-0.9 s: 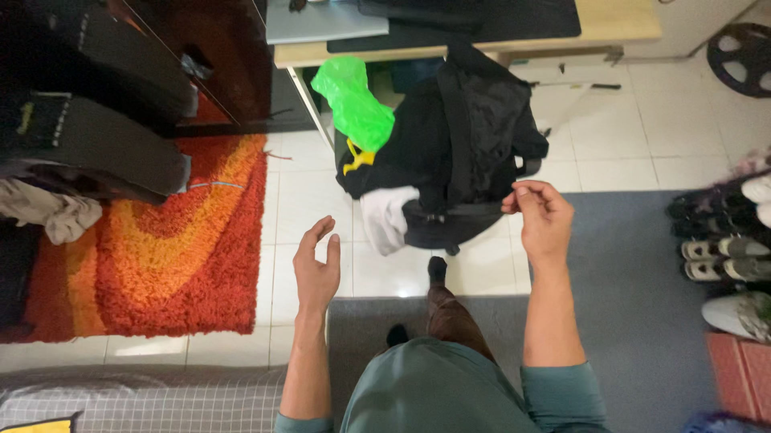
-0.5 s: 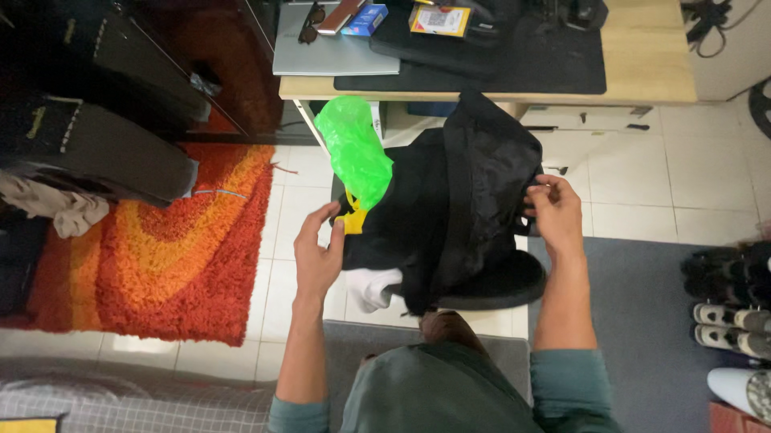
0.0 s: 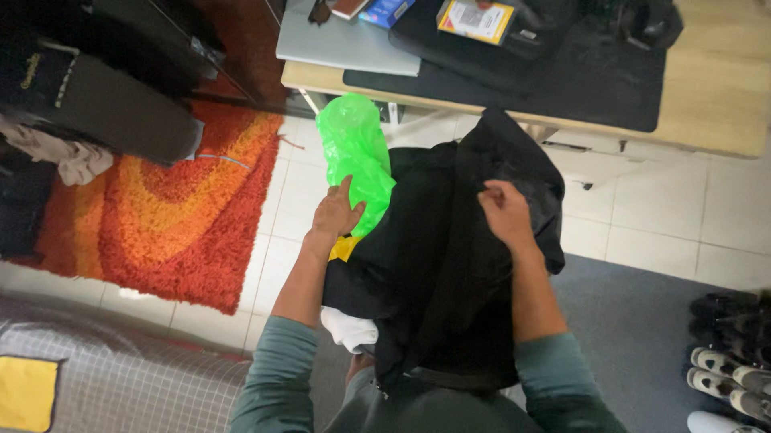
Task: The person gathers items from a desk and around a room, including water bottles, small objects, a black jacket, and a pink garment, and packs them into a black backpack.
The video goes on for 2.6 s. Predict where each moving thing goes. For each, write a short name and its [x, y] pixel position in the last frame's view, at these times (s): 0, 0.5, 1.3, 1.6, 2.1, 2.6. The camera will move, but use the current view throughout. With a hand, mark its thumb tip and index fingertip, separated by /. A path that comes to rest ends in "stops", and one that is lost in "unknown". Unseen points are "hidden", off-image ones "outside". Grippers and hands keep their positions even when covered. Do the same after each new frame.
green plastic bag: [358, 161] [356, 158] [387, 167] [378, 159] [352, 166] [317, 195]
yellow plastic bag: [345, 248] [345, 248] [346, 241] [329, 235] [277, 248] [250, 291]
left hand: [365, 207]/[348, 176] [366, 256]/[359, 233] [345, 232]/[343, 227] [328, 212]/[326, 206] [259, 240]/[233, 184] [247, 282]/[251, 253]
right hand: [483, 198]/[489, 187] [370, 192]/[373, 163] [373, 226]/[375, 217] [344, 243]/[347, 214] [317, 249]/[310, 220] [254, 289]/[252, 267]

